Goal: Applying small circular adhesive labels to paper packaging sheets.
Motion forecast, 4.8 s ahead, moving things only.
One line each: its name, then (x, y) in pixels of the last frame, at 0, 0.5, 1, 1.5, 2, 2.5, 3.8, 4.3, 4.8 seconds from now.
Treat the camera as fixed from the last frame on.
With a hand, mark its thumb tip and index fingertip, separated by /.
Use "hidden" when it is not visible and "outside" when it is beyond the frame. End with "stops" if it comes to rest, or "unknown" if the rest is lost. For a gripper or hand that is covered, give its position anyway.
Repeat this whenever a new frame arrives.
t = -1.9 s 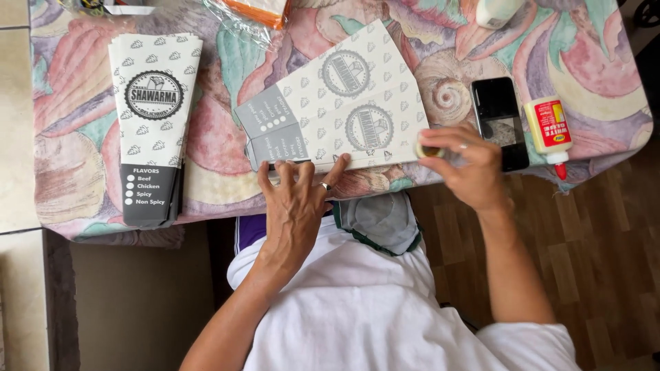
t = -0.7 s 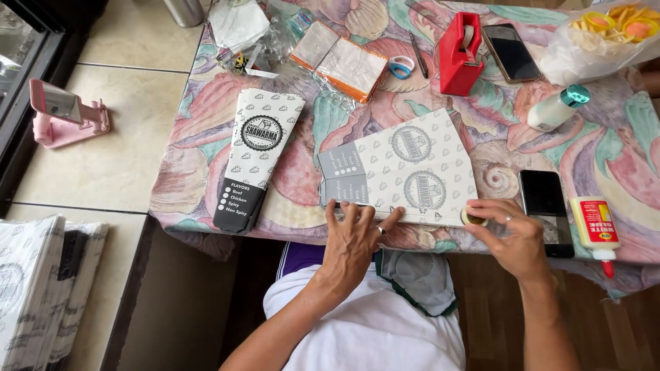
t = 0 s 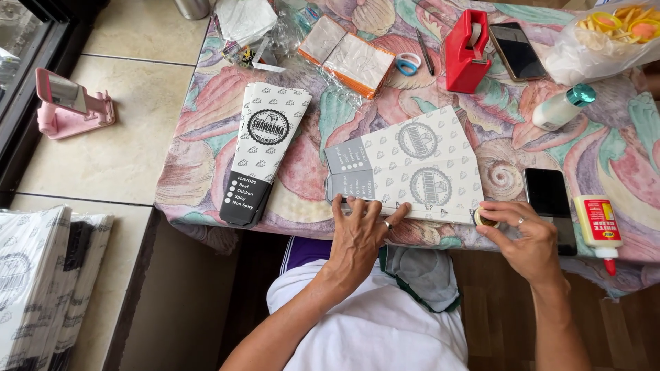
small round yellow jar: (485, 216) (445, 211) (425, 209) (404, 206) (370, 200) (379, 201) (380, 201) hidden hidden
left hand: (376, 235)/(407, 204) (376, 243)/(387, 205) (378, 242)/(384, 203) (379, 243)/(380, 198) (378, 242)/(384, 200) (378, 244)/(381, 202) (393, 217)/(385, 196) (369, 205)/(370, 194) (387, 207)/(390, 200)
right hand: (473, 227)/(476, 215) (436, 222)/(437, 211) (415, 219)/(414, 208) (396, 216)/(394, 199) (375, 201)/(366, 185) (379, 204)/(373, 182) (403, 220)/(407, 207) stops

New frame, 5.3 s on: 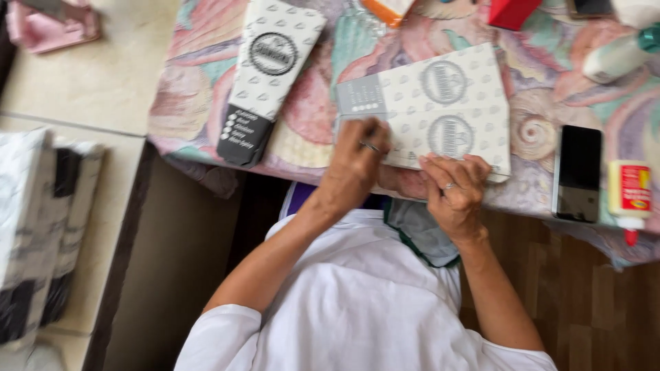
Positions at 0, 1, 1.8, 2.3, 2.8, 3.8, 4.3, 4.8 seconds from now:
small round yellow jar: hidden hidden (416, 154) (406, 161) (415, 167) (529, 183) (532, 182) (535, 182)
left hand: (382, 143)/(383, 130) (384, 154)/(391, 138) (399, 166)/(399, 144) (390, 163)/(393, 147) (391, 163)/(395, 147) (393, 167)/(391, 150) (375, 146)/(370, 163) (379, 153)/(377, 163)
right hand: (421, 168)/(421, 161) (424, 168)/(422, 159) (409, 169)/(417, 146) (397, 164)/(404, 153) (408, 170)/(417, 157) (513, 180)/(525, 173) (502, 162)/(500, 158) (424, 156)/(424, 159)

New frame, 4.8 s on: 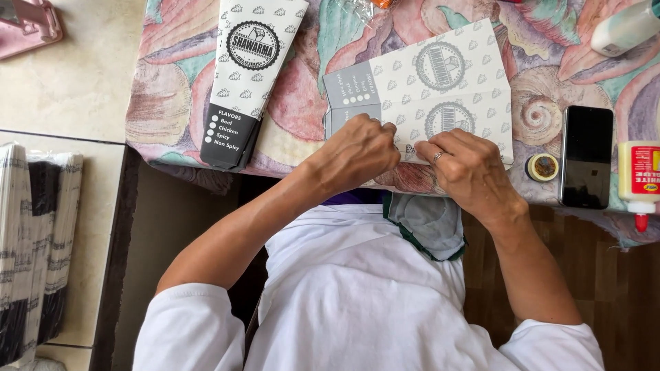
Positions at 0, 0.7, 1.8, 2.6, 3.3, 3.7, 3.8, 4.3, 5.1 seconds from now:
printed shawarma wrapper sheet: (423, 98) (420, 100) (452, 31) (409, 96) (404, 108) (412, 107) (410, 106) (417, 108) (426, 112)
left hand: (372, 147)/(371, 157) (376, 142)/(375, 150) (398, 177)/(385, 150) (401, 163)/(374, 163) (392, 160)/(381, 132) (397, 164)/(386, 134) (389, 159)/(383, 136) (350, 122)/(353, 126) (355, 122)/(352, 127)
right hand: (420, 148)/(421, 151) (408, 151)/(416, 149) (477, 77)/(486, 85) (406, 87)/(416, 85) (420, 58)/(419, 61) (388, 129)/(393, 130) (387, 128)/(393, 130) (390, 129)/(391, 132) (473, 148)/(472, 150)

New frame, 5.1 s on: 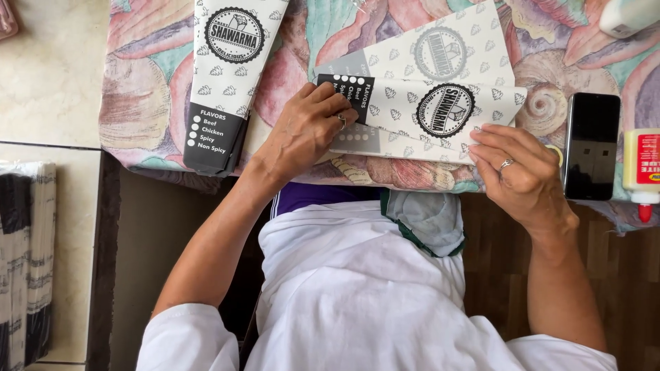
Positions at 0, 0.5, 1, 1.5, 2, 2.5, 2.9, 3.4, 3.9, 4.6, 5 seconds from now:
small round yellow jar: (553, 156) (553, 156) (553, 156) (553, 156) (553, 156) (553, 156) (553, 156) (553, 156) (491, 134) (397, 100) (369, 80)
printed shawarma wrapper sheet: (423, 108) (426, 110) (424, 110) (422, 110) (424, 110) (423, 111) (422, 111) (422, 110) (422, 110) (414, 109) (410, 104)
left hand: (347, 119)/(344, 126) (348, 117)/(349, 118) (350, 116)/(356, 115) (352, 121)/(360, 116) (363, 123)/(358, 124) (369, 122)/(361, 132) (367, 124)/(367, 132) (379, 139)/(397, 121) (402, 195)/(422, 133) (386, 173)/(411, 132) (379, 160)/(409, 132)
right hand: (473, 145)/(472, 148) (471, 144)/(471, 145) (472, 142)/(473, 143) (471, 141)/(471, 144) (475, 146)/(475, 146) (484, 151)/(482, 150) (481, 147)/(479, 151) (459, 171)/(477, 151) (514, 167)/(520, 147) (393, 110)/(377, 94) (349, 96)/(337, 79)

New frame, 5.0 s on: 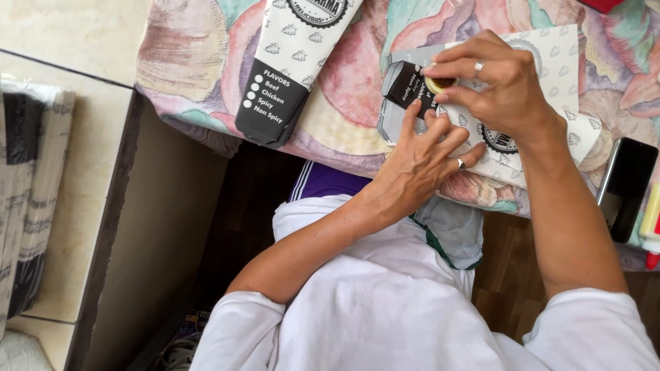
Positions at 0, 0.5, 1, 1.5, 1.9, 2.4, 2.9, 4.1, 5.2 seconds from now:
small round yellow jar: (440, 79) (491, 91) (490, 98) (559, 109) (557, 176) (564, 157) (409, 67) (598, 133) (610, 138)
printed shawarma wrapper sheet: (490, 115) (490, 118) (488, 119) (492, 121) (494, 123) (493, 122) (500, 116) (505, 51) (322, 25)
left hand: (437, 165)/(482, 144) (442, 163)/(484, 143) (437, 181)/(484, 146) (438, 190)/(490, 148) (436, 195)/(494, 147) (459, 181)/(512, 155) (455, 186)/(492, 162) (451, 47)/(479, 37) (352, 82)/outside
right hand: (430, 93)/(428, 73) (480, 103)/(479, 85) (484, 106)/(479, 90) (541, 116)/(547, 99) (539, 184)/(550, 167) (538, 166)/(551, 141) (396, 90)/(403, 65) (581, 137)/(614, 117) (602, 158)/(625, 148)

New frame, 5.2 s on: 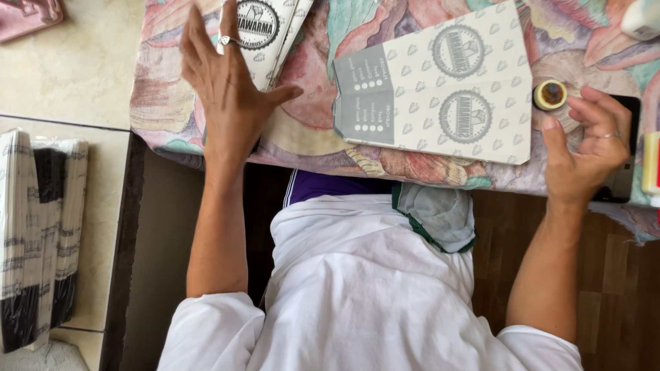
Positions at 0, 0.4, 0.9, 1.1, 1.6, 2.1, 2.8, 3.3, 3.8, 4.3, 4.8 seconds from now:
printed shawarma wrapper sheet: (253, 46) (243, 65) stops
left hand: (299, 89)/(235, 6) (348, 144)/(344, 88) (356, 142)/(346, 110) (357, 141)/(348, 108) (357, 139)/(347, 107) (357, 138)/(346, 107) (362, 140)/(347, 108) (367, 132)/(349, 109) (370, 131)/(349, 110) (362, 123)/(358, 127) (360, 128)/(357, 127)
right hand: (550, 113)/(568, 98) (498, 167)/(532, 136) (500, 160)/(525, 143) (498, 160)/(525, 139) (419, 143)/(427, 133) (417, 146)/(424, 135) (423, 129)/(429, 133) (426, 129)/(434, 137) (420, 135)/(429, 138) (417, 136)/(429, 138) (392, 137)/(399, 139)

